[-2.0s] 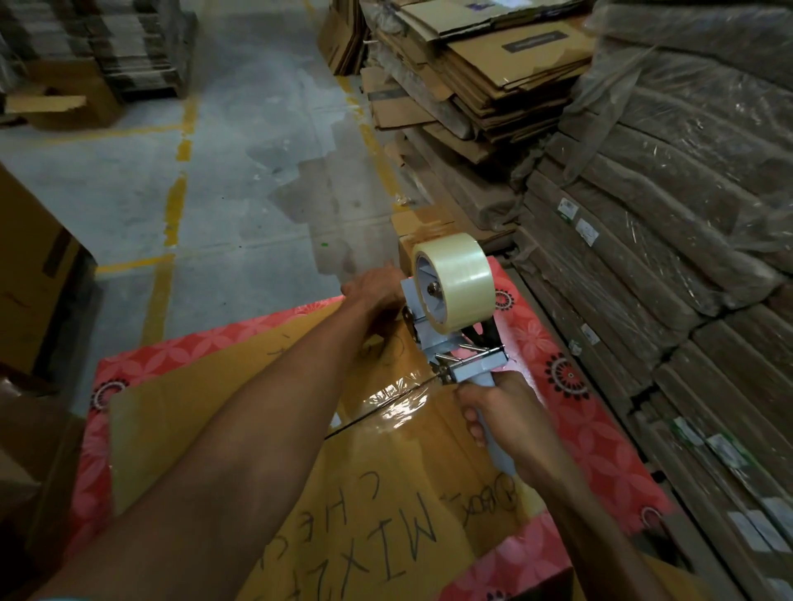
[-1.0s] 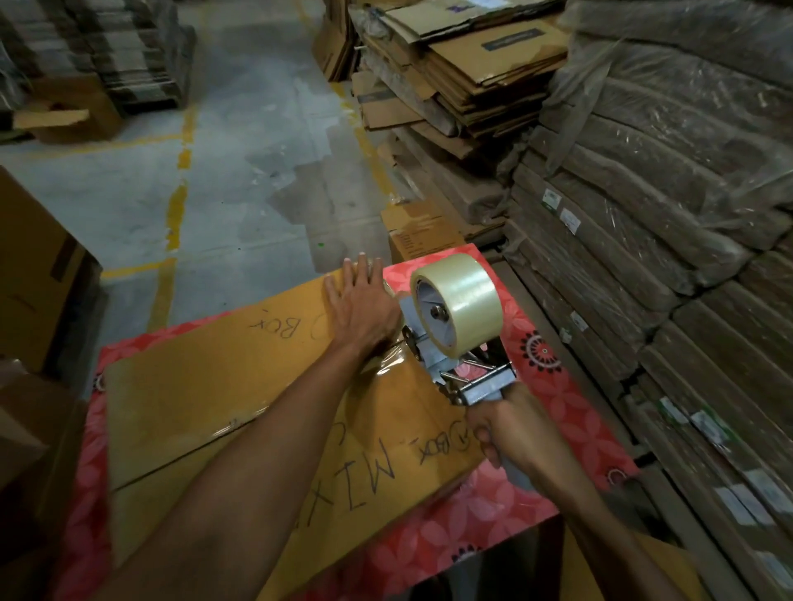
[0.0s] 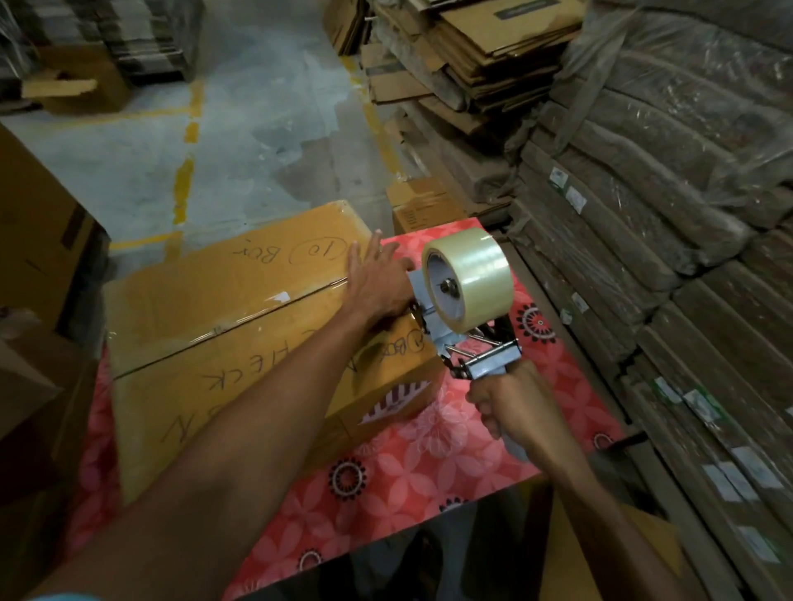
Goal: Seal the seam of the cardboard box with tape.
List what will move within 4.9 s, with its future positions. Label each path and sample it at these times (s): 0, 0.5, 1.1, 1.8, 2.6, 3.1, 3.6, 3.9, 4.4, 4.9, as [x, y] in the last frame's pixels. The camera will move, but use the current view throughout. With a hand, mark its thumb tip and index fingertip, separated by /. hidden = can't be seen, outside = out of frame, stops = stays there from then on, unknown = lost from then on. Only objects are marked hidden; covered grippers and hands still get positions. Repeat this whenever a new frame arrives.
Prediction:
tape dispenser with clear tape roll: [468, 320] [514, 398] [510, 397] [501, 373] [514, 376] stops
cardboard box with handwriting and hazard label: [266, 347] [266, 347] [266, 347] [266, 347] [266, 347] [266, 347] [266, 347] [266, 347] [261, 380] [269, 427]
left hand: [423, 289]/[412, 256] [423, 278]/[414, 276] [452, 322]/[432, 336] [475, 375]/[466, 343] [347, 220]/[350, 203] [380, 289]/[387, 259] [377, 296]/[383, 263] [367, 315]/[368, 276] [224, 395]/[212, 347] [111, 510]/[104, 485]
right hand: [475, 401]/[469, 410] [521, 501]/[531, 490] [490, 489]/[495, 480] [508, 417]/[510, 420] [349, 252]/[360, 223] [376, 313]/[391, 275] [408, 381]/[434, 342] [407, 392]/[449, 359] [404, 392]/[443, 360] [402, 398]/[428, 390]

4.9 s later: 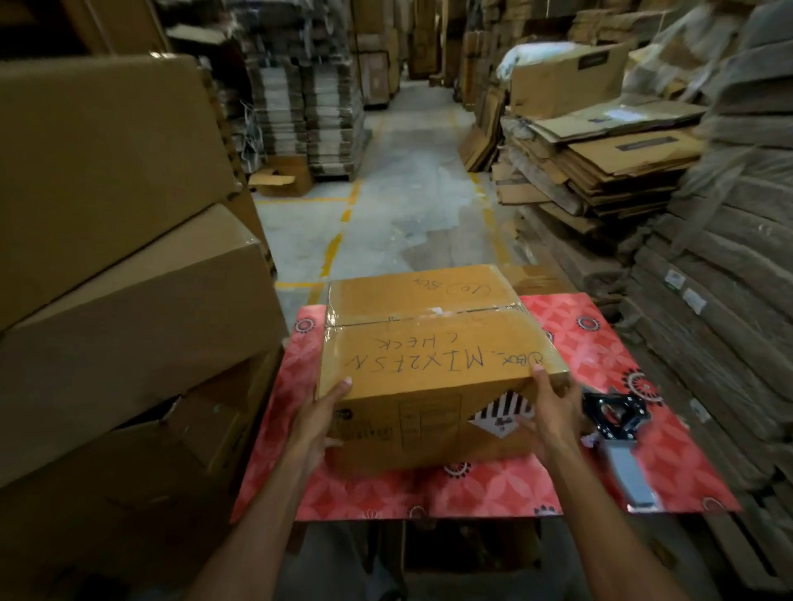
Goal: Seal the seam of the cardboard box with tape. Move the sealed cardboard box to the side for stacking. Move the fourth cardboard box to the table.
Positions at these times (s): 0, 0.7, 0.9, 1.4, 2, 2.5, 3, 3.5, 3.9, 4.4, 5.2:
cardboard box with handwriting and hazard label: [436, 366] [272, 53] outside outside outside outside [7, 11] hidden hidden hidden hidden
left hand: [351, 376]/[331, 378] outside unknown
right hand: [534, 360]/[549, 370] [501, 13]/[516, 38] outside outside outside outside [408, 349]/[407, 334] outside outside outside outside

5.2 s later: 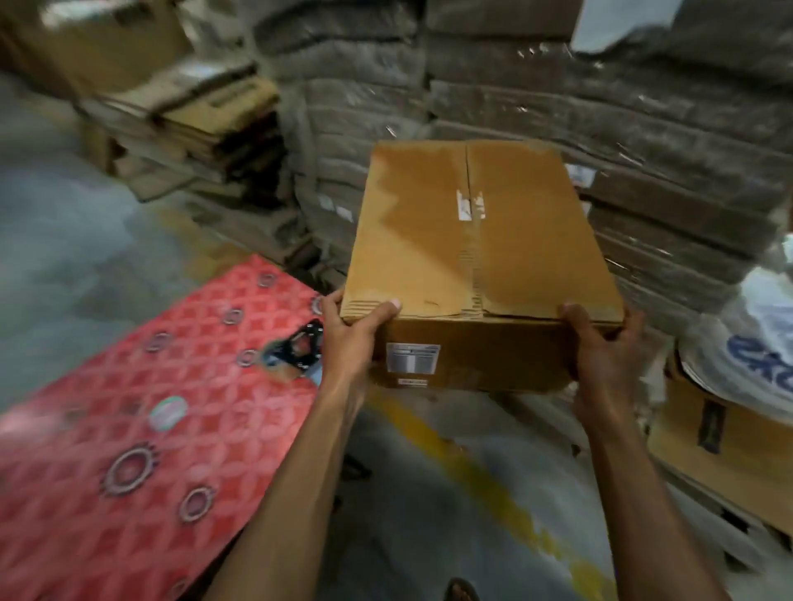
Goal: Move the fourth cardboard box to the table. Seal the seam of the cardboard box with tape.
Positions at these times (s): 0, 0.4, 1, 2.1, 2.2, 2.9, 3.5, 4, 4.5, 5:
tape dispenser with clear tape roll: [295, 352] [295, 352] [295, 352] [197, 212] [139, 217] [17, 324] [101, 323] [109, 323] [95, 326] [84, 335]
plain cardboard box with white stickers: [477, 260] [142, 321] [112, 427] [165, 391] [163, 391] [117, 383] stops
left hand: [397, 305]/[359, 290] outside [8, 558]/outside [145, 442]/[70, 444] [128, 421]/[102, 420] [5, 366]/[4, 361] [10, 322]/[23, 327] [42, 329]/[56, 335] [80, 338]/[73, 331] [74, 328]/[58, 310]
right hand: [567, 297]/[602, 294] [236, 340]/[284, 310] [219, 391]/[238, 376] [196, 263]/[198, 267] [153, 276]/[157, 281] [30, 384]/[47, 382] [92, 374]/[117, 377] [105, 363]/[130, 373] [111, 366]/[117, 368] [113, 369]/[124, 378]

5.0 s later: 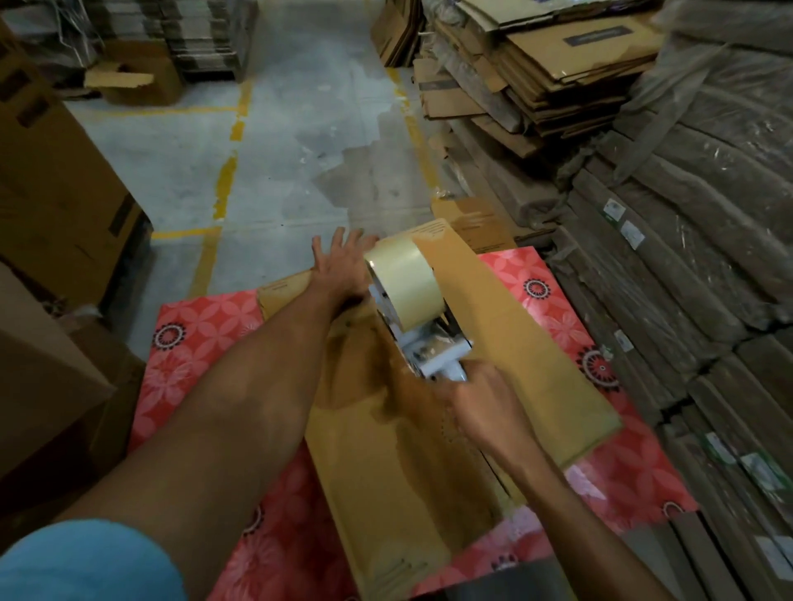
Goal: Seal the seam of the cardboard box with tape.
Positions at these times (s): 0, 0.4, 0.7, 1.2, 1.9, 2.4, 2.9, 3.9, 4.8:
tape dispenser with clear tape roll: [415, 316] [473, 373] [433, 313] [493, 400] [497, 434] [487, 438] [594, 455] [588, 437] [588, 437]
left hand: [380, 270]/[372, 241] [426, 314]/[387, 262] [401, 307]/[369, 236] [415, 267]/[372, 241] [426, 277]/[384, 249] [441, 378]/[446, 335] [452, 399]/[451, 337] [348, 268]/[346, 242] [346, 245]/[348, 221]
right hand: [435, 386]/[441, 405] [493, 472]/[501, 485] [442, 397]/[448, 407] [504, 492]/[520, 516] [519, 538]/[540, 560] [499, 543]/[507, 548] [570, 523]/[568, 520] [359, 290]/[357, 276] [386, 382]/[401, 342]

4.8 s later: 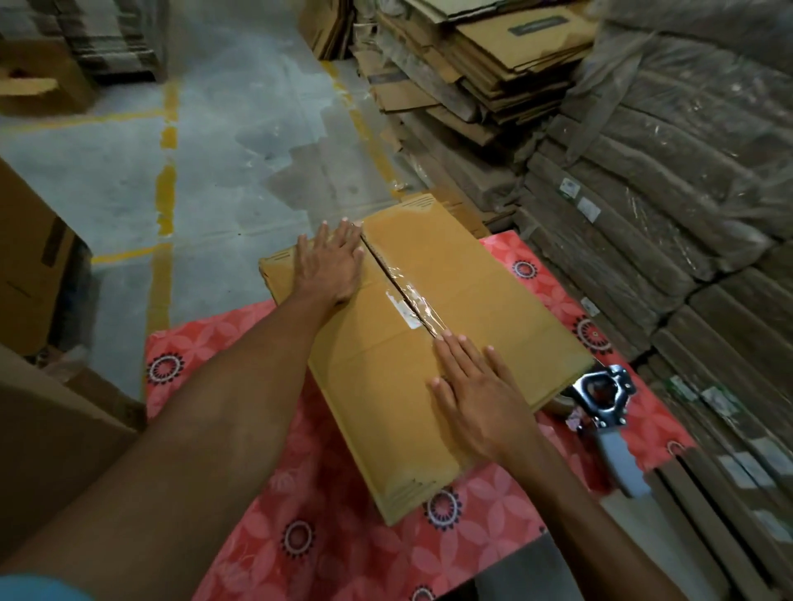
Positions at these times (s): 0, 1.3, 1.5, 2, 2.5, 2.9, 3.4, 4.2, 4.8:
tape dispenser with clear tape roll: [603, 399] [603, 399] [603, 399] [600, 394] [614, 324] [550, 249] [534, 269] [544, 307] [526, 300]
plain cardboard box with white stickers: [421, 347] [381, 416] [392, 496] [409, 429] stops
left hand: [359, 248]/[355, 224] [437, 424]/[400, 393] [507, 478]/[448, 414] [548, 416]/[504, 353] [545, 381]/[508, 328] [475, 234]/[498, 277] [458, 269]/[482, 287] [446, 246]/[449, 259] [444, 258]/[438, 265]
right hand: [437, 378]/[438, 336] [487, 474]/[519, 399] [537, 451]/[526, 396] [597, 444]/[636, 422] [616, 393]/[619, 393] [563, 356]/[562, 350] [546, 367]/[543, 360] [563, 385]/[561, 391] [554, 377]/[547, 383]

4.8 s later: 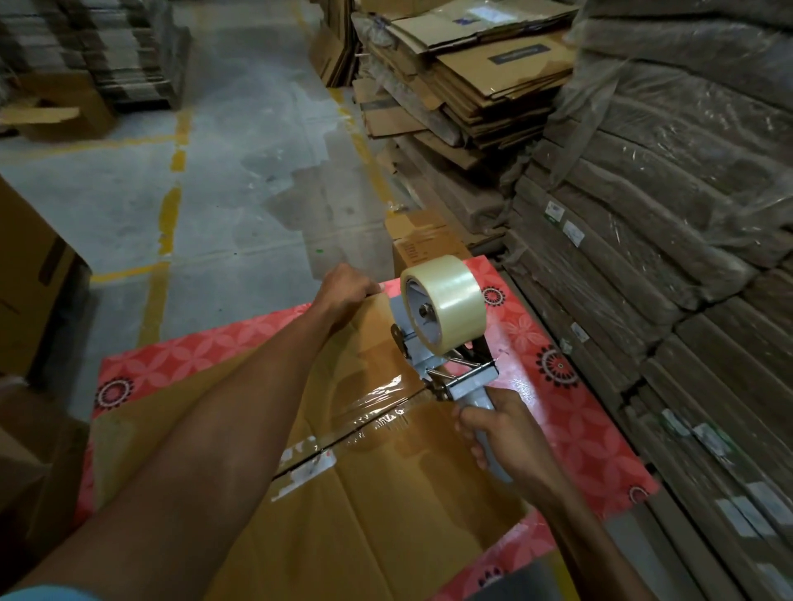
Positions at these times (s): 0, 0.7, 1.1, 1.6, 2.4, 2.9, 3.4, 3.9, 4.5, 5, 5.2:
tape dispenser with clear tape roll: [446, 337] [433, 321] [496, 398] [476, 358] [534, 415] [581, 503] [568, 494] [565, 424] stops
left hand: [381, 290]/[376, 296] [392, 315]/[383, 307] [409, 291]/[391, 280] [406, 336]/[379, 274] [470, 367]/[447, 326] [471, 354]/[452, 345] [517, 420]/[490, 418] [535, 482]/[515, 455] [409, 307]/[398, 283] [395, 288]/[397, 268] [396, 289]/[398, 269]
right hand: [461, 424]/[461, 428] [455, 407]/[460, 411] [520, 501]/[529, 508] [499, 456]/[504, 462] [565, 537]/[573, 536] outside outside [558, 506]/[564, 483] [464, 343]/[457, 335] [395, 327]/[406, 293] [423, 388]/[440, 346]

